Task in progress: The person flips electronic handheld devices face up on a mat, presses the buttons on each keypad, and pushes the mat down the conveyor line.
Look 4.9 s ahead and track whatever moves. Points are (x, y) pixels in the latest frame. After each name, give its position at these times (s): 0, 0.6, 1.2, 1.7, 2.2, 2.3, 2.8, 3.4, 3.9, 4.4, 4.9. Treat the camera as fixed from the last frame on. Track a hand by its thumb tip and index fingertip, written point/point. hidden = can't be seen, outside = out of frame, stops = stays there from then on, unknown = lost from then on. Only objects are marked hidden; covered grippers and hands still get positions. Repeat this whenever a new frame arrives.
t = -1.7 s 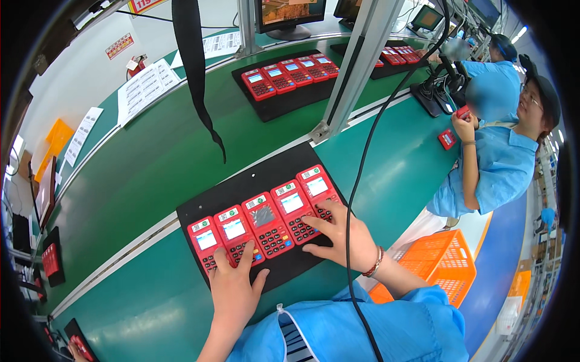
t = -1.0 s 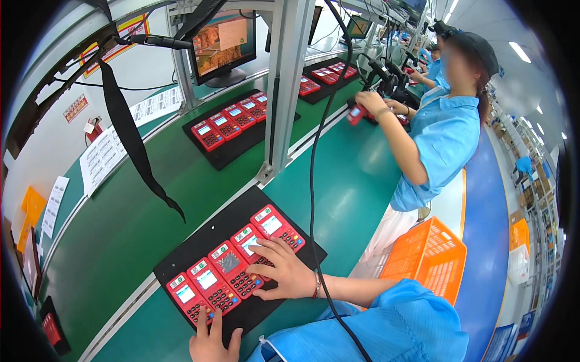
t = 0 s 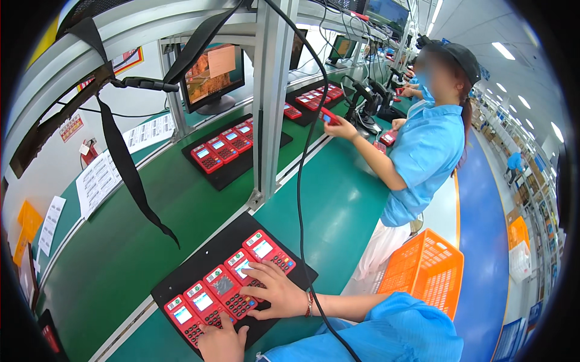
left hand: (245, 328)/(221, 313) (253, 332)/(224, 312) (255, 332)/(222, 313) (255, 334)/(222, 315) (251, 332)/(221, 312) (251, 330)/(221, 312) (248, 330)/(220, 313) (242, 334)/(214, 308) unknown
right hand: (252, 311)/(242, 292) (322, 263)/(321, 255) (296, 275)/(291, 255) (290, 278)/(286, 255) (275, 293)/(267, 278) (275, 292)/(268, 278) (311, 254)/(307, 245) (375, 140)/(371, 137) (278, 305)/(268, 294) (291, 266)/(288, 252) (290, 264)/(287, 253)

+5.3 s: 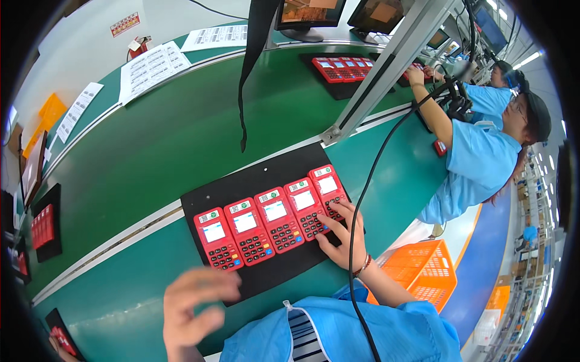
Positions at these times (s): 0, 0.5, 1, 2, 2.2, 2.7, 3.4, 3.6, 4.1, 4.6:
left hand: (226, 321)/(231, 287) (230, 254)/(206, 223) (223, 252)/(199, 225) (219, 253)/(201, 223) (219, 252)/(200, 225) (233, 260)/(202, 222) (232, 261)/(209, 226) (219, 258)/(206, 231) (218, 259)/(202, 229) (220, 263)/(204, 233)
right hand: (321, 235)/(321, 217) (321, 232)/(321, 217) (288, 248)/(285, 232) (289, 246)/(287, 231) (288, 246)/(286, 231) (295, 249)/(291, 233) (275, 268)/(264, 252) (266, 269)/(252, 248) (267, 269)/(258, 256) (265, 268)/(258, 258)

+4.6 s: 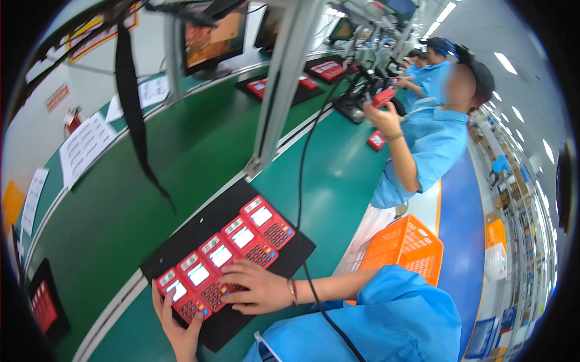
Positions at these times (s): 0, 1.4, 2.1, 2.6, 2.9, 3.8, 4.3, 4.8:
black mat with five red keypad devices: (226, 262) (226, 262) (226, 262) (226, 262) (226, 262) (226, 262) (189, 230) (143, 180)
left hand: (197, 313)/(173, 290) (243, 275)/(225, 251) unknown
right hand: (238, 306)/(227, 299) (275, 272)/(264, 251) (282, 268)/(274, 260) (297, 249)/(293, 236) (293, 253)/(287, 234) (300, 257)/(293, 243) (254, 242)/(247, 230) (188, 191)/(182, 179)

